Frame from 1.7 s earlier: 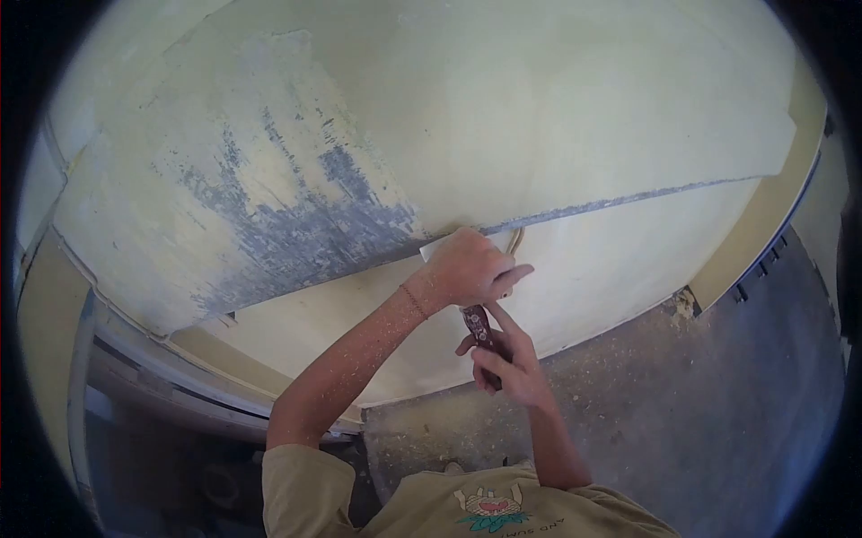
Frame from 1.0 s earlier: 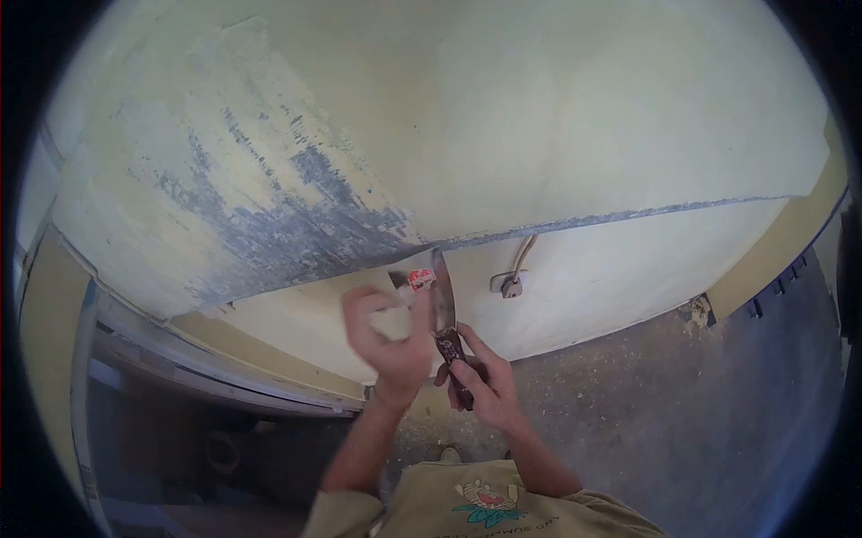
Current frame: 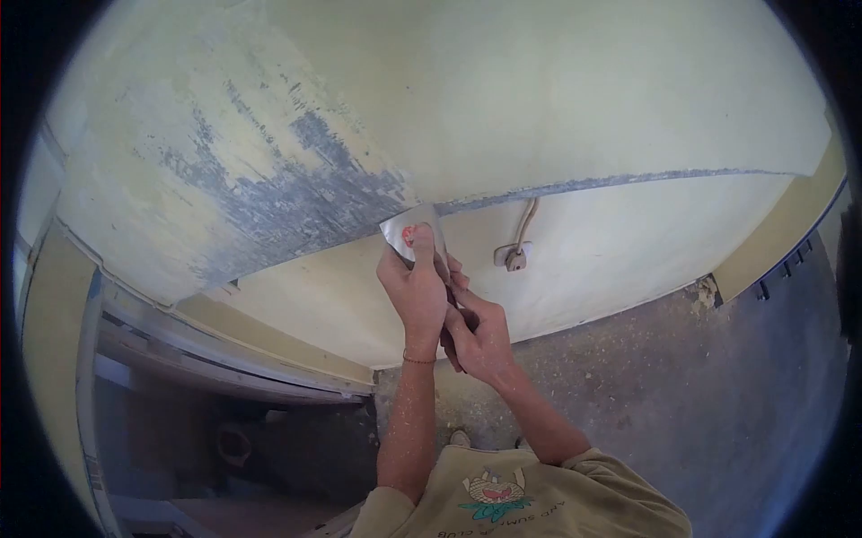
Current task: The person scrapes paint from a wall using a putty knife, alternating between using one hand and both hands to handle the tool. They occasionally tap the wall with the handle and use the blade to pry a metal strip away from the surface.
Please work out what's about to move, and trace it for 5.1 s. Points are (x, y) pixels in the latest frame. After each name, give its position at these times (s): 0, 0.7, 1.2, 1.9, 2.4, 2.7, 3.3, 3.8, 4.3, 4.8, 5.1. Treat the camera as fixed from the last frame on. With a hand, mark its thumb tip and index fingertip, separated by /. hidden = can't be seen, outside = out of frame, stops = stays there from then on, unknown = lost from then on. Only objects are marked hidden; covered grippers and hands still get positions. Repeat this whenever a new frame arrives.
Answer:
putty knife with dark red handle: (435, 276) (443, 270) (425, 258) (431, 261) (438, 273) (412, 253) (421, 259) (401, 234) (419, 265) (424, 271) (419, 266)
left hand: (421, 226)/(432, 248) (420, 230)/(441, 256) (403, 216)/(426, 245) (404, 219)/(431, 251) (415, 230)/(433, 263) (384, 208)/(412, 250) (391, 203)/(417, 247) (372, 178)/(395, 198) (398, 214)/(412, 235) (403, 216)/(414, 239) (395, 216)/(409, 238)
right hand: (447, 305)/(436, 288) (454, 303)/(445, 282) (436, 297)/(428, 282) (442, 293)/(434, 278) (444, 307)/(438, 291) (425, 297)/(416, 278) (429, 294)/(419, 273) (415, 283)/(415, 257) (425, 297)/(423, 274) stops

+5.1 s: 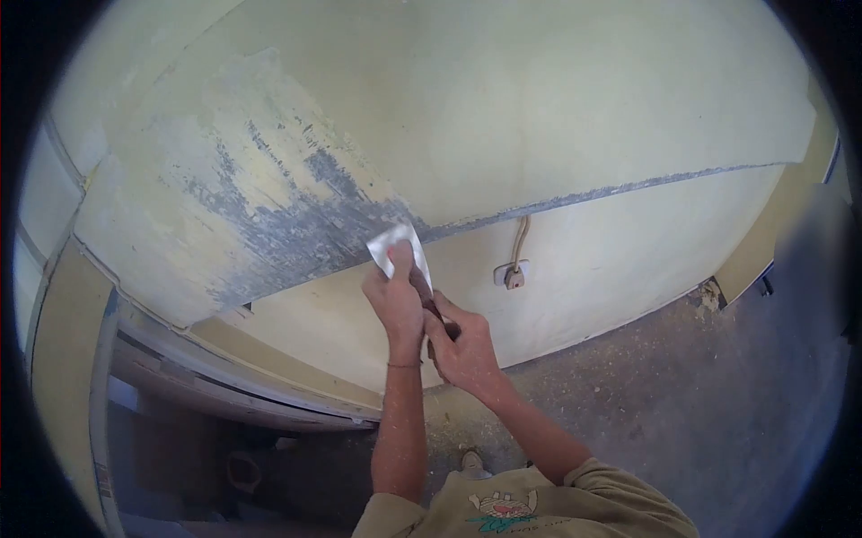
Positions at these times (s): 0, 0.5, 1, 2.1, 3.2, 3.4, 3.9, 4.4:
putty knife with dark red handle: (420, 284) (419, 285) (412, 286) (409, 279) (393, 274) (371, 238) (373, 240) (402, 491)
left hand: (397, 239)/(411, 259) (393, 243)/(408, 255) (385, 242)/(398, 249) (381, 228)/(400, 243) (367, 214)/(376, 235) (346, 188)/(362, 202) (343, 179)/(354, 202) (437, 459)/(427, 452)
right hand: (426, 309)/(426, 286) (423, 314)/(423, 291) (417, 313)/(417, 287) (414, 298)/(406, 286) (397, 294)/(391, 286) (386, 281)/(381, 275) (380, 269)/(374, 251) (554, 436)/(557, 429)

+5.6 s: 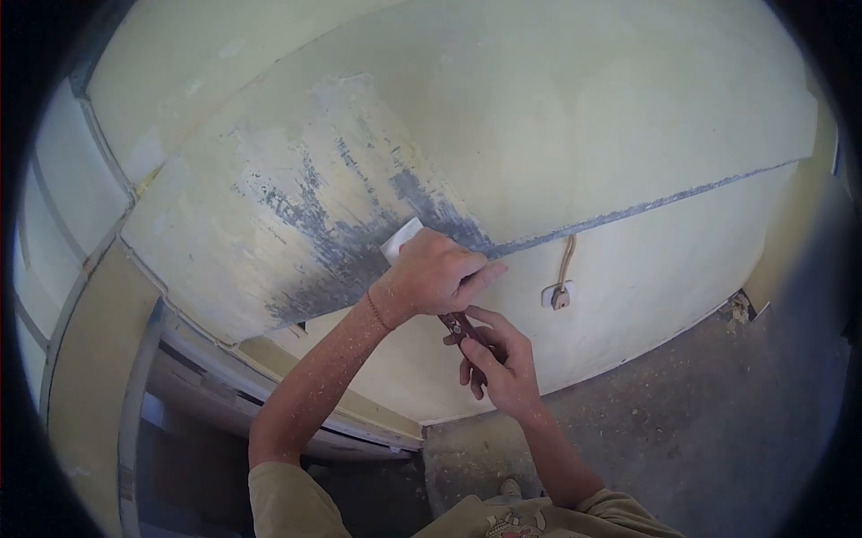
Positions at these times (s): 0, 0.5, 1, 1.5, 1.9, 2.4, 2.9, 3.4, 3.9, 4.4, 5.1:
putty knife with dark red handle: (444, 304) (421, 292) (428, 296) (426, 295) (416, 287) (406, 282) (386, 274) (379, 289) (363, 278) (352, 283) (352, 294)
left hand: (497, 273)/(461, 283) (486, 260)/(452, 264) (489, 260)/(454, 267) (492, 260)/(451, 264) (488, 256)/(448, 261) (478, 245)/(436, 252) (458, 235)/(416, 246) (447, 253)/(408, 261) (431, 247)/(391, 256) (413, 245)/(375, 254) (409, 237)/(370, 252)
right hand: (466, 343)/(463, 310) (441, 326)/(439, 313) (443, 331)/(446, 320) (442, 330)/(445, 321) (438, 331)/(440, 321) (431, 325)/(433, 316) (411, 325)/(416, 317) (404, 330)/(408, 322) (389, 325)/(395, 319) (376, 323)/(381, 317) (371, 327)/(375, 317)

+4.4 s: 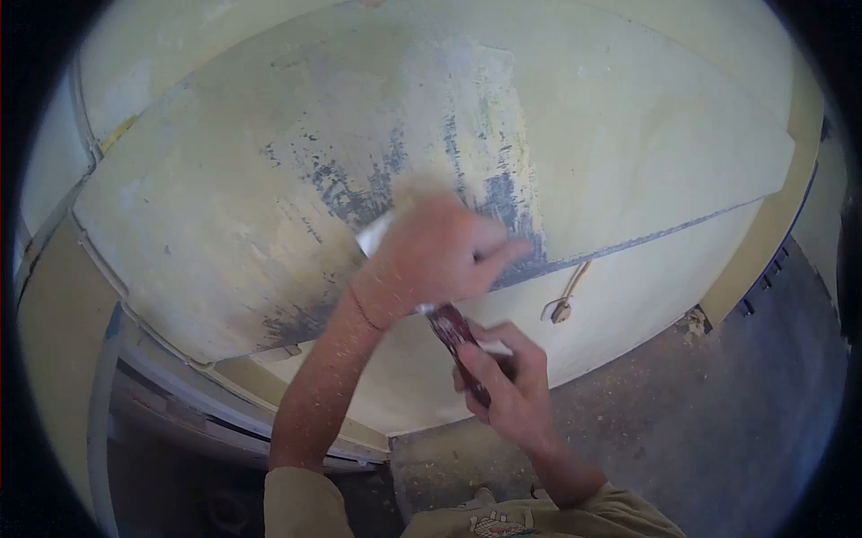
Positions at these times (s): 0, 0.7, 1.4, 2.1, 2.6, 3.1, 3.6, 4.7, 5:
putty knife with dark red handle: (431, 301) (430, 315) (453, 311) (599, 499) (613, 509) (624, 516) (623, 524) (610, 466) (597, 416)
left hand: (521, 262)/(469, 268) (516, 252)/(464, 265) (472, 214)/(447, 231) (598, 389)/(588, 384) outside outside outside outside (485, 481)/(486, 479)
right hand: (466, 351)/(462, 343) (455, 356)/(450, 342) (486, 352)/(475, 344) (601, 503)/(605, 508) (593, 533)/(598, 536) (618, 513)/(622, 521) (619, 525)/(621, 530) (614, 482)/(610, 476) (606, 449)/(599, 427)

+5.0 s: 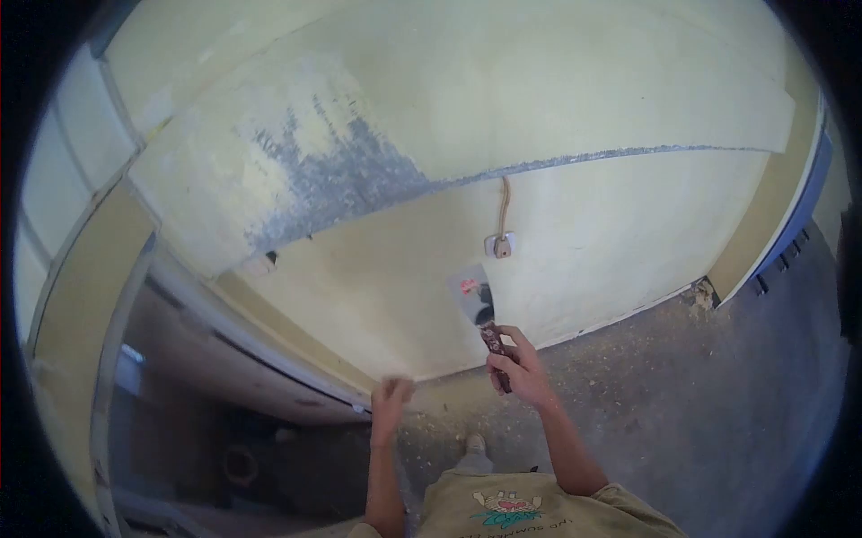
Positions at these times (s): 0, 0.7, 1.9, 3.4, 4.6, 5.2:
putty knife with dark red handle: (485, 320) (433, 233) (436, 221) (434, 218) (432, 216) (424, 203)
left hand: (404, 385)/(409, 387) (426, 194)/(434, 208) (426, 186)/(434, 208) (426, 183)/(432, 205) (416, 174)/(426, 195) (411, 166)/(421, 189)
right hand: (493, 356)/(492, 335) (441, 262)/(444, 241) (445, 255)/(448, 236) (442, 255)/(446, 234) (436, 245)/(440, 223) (430, 235)/(433, 214)

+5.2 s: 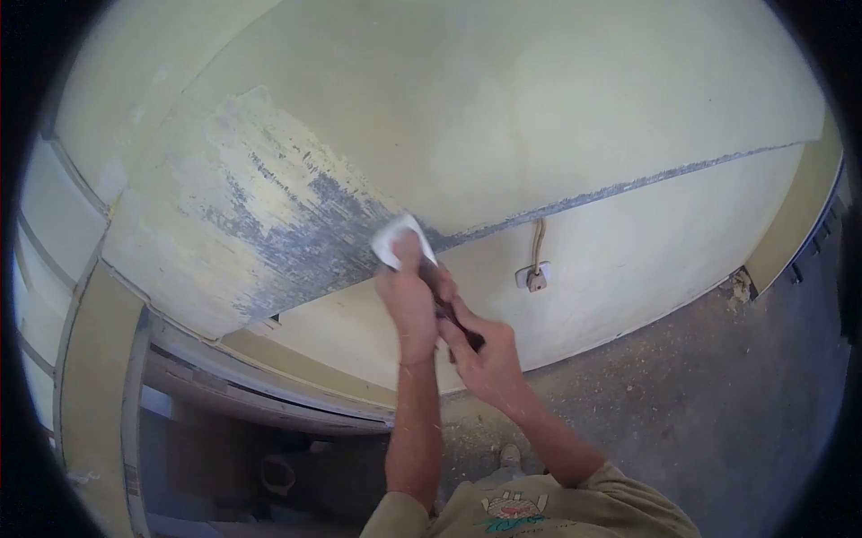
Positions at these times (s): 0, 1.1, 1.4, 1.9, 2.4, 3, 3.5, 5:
putty knife with dark red handle: (431, 280) (427, 285) (428, 285) (410, 272) (391, 262) (379, 243) (420, 287) (375, 245)
left hand: (408, 230)/(426, 262) (397, 229)/(415, 258) (393, 226)/(410, 256) (383, 217)/(404, 248) (368, 207)/(389, 235) (367, 196)/(383, 222) (390, 226)/(411, 249) (357, 197)/(384, 228)
right hand: (443, 323)/(445, 289) (435, 328)/(441, 292) (434, 322)/(438, 285) (421, 322)/(426, 290) (414, 315)/(418, 281) (413, 301)/(413, 260) (435, 344)/(435, 298) (408, 307)/(412, 258)

